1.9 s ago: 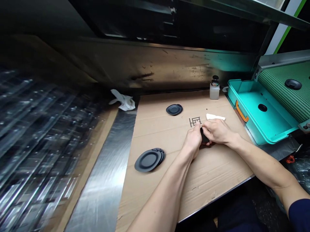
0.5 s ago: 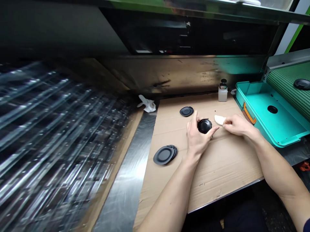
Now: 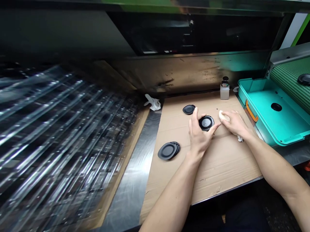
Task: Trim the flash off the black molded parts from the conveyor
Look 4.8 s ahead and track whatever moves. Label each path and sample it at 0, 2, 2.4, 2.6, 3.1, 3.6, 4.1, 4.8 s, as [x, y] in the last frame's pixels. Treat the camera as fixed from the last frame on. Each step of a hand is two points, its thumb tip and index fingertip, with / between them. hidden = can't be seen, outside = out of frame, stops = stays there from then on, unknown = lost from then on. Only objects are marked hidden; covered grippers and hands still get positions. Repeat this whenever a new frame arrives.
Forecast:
black round molded part: [305, 79] [305, 79] [301, 94] [286, 92] [259, 113] [273, 98] [208, 122] [210, 122]
cream half-round sponge: [223, 117] [261, 125] [261, 125] [261, 125] [261, 125] [261, 125] [229, 114] [216, 118]
right hand: [221, 119]/[220, 113] [293, 174]/[285, 177] [277, 209]/[271, 214] [269, 200]/[263, 204] [248, 162]/[244, 167] [247, 161]/[243, 165] [225, 117]/[225, 115] [218, 121]/[217, 109]

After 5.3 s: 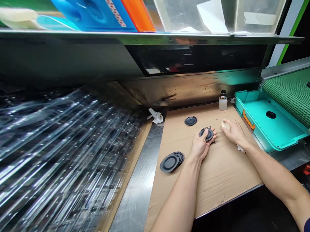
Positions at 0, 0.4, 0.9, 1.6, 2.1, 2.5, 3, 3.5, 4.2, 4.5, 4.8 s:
black round molded part: [206, 134] [204, 131] [206, 133] [209, 132] [209, 133] [209, 134] [207, 137] [206, 134] [211, 138] [215, 141] [217, 142]
cream half-round sponge: [225, 126] [210, 128] [211, 130] [213, 134] [213, 135] [214, 133] [209, 132] [227, 127] [226, 124] stops
left hand: [209, 127]/[209, 128] [199, 128]/[205, 121] [201, 129]/[208, 122] [204, 128]/[211, 124] [204, 128]/[211, 124] [203, 129]/[211, 124] [204, 130]/[212, 124] [198, 131]/[207, 125] [205, 130]/[219, 132] [211, 127]/[220, 137] [215, 127]/[220, 140]
right hand: [223, 128]/[222, 121] [206, 136]/[204, 133] [209, 134]/[209, 125] [211, 134]/[210, 133] [213, 134]/[211, 135] [214, 131]/[213, 129] [210, 131]/[212, 128] [228, 129]/[235, 128] [217, 133]/[217, 138] [219, 136]/[221, 140] [219, 137]/[221, 141]

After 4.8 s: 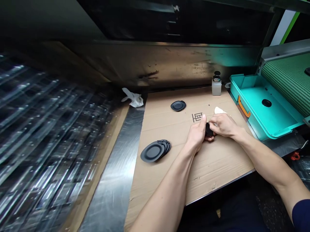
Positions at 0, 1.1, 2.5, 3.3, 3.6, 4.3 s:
black round molded part: [209, 130] [211, 131] [207, 128] [208, 129] [209, 129] [201, 125]
small thin trimming blade: [209, 121] [211, 124] [208, 122] [208, 123] [209, 122] [218, 110]
left hand: [207, 114]/[213, 128] [210, 114]/[214, 129] [201, 115]/[212, 124] [203, 115]/[212, 125] [204, 115]/[212, 126] [193, 118]/[207, 121]
right hand: [211, 125]/[213, 129] [214, 125]/[215, 129] [209, 123]/[209, 126] [209, 124]/[210, 127] [210, 124]/[211, 127] [216, 111]/[214, 114]

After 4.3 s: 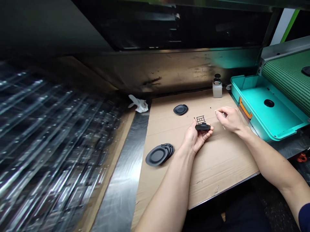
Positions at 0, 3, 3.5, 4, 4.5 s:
stack of black molded parts: [160, 155] [218, 210] [223, 202] [220, 202] [221, 199]
orange air blow gun: [302, 157] outside [252, 208] [249, 219] [247, 226]
left hand: [195, 121]/[209, 123] [222, 191]/[226, 192] [232, 207]/[228, 190] [221, 187]/[222, 186] [220, 189]/[222, 190]
right hand: [217, 112]/[216, 116] outside [251, 230]/outside outside outside

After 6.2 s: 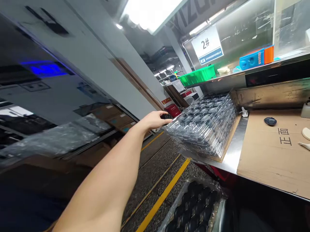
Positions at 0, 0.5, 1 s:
stack of black molded parts: [166, 117] [176, 119] [187, 119]
left hand: [174, 120]/[168, 114] [183, 123]/[179, 117] [194, 125]/[192, 117]

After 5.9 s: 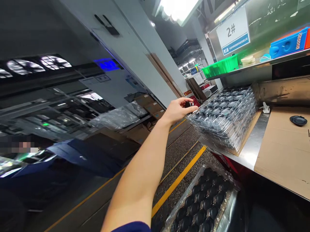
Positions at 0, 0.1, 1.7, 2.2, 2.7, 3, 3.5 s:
stack of black molded parts: [188, 104] [191, 105] [191, 112] [149, 167] [165, 229] [177, 226] [175, 229]
left hand: [198, 109]/[194, 102] [199, 111]/[195, 106] [193, 114]/[193, 113] [149, 169]/[149, 161] outside/[169, 222] outside/[177, 222] outside

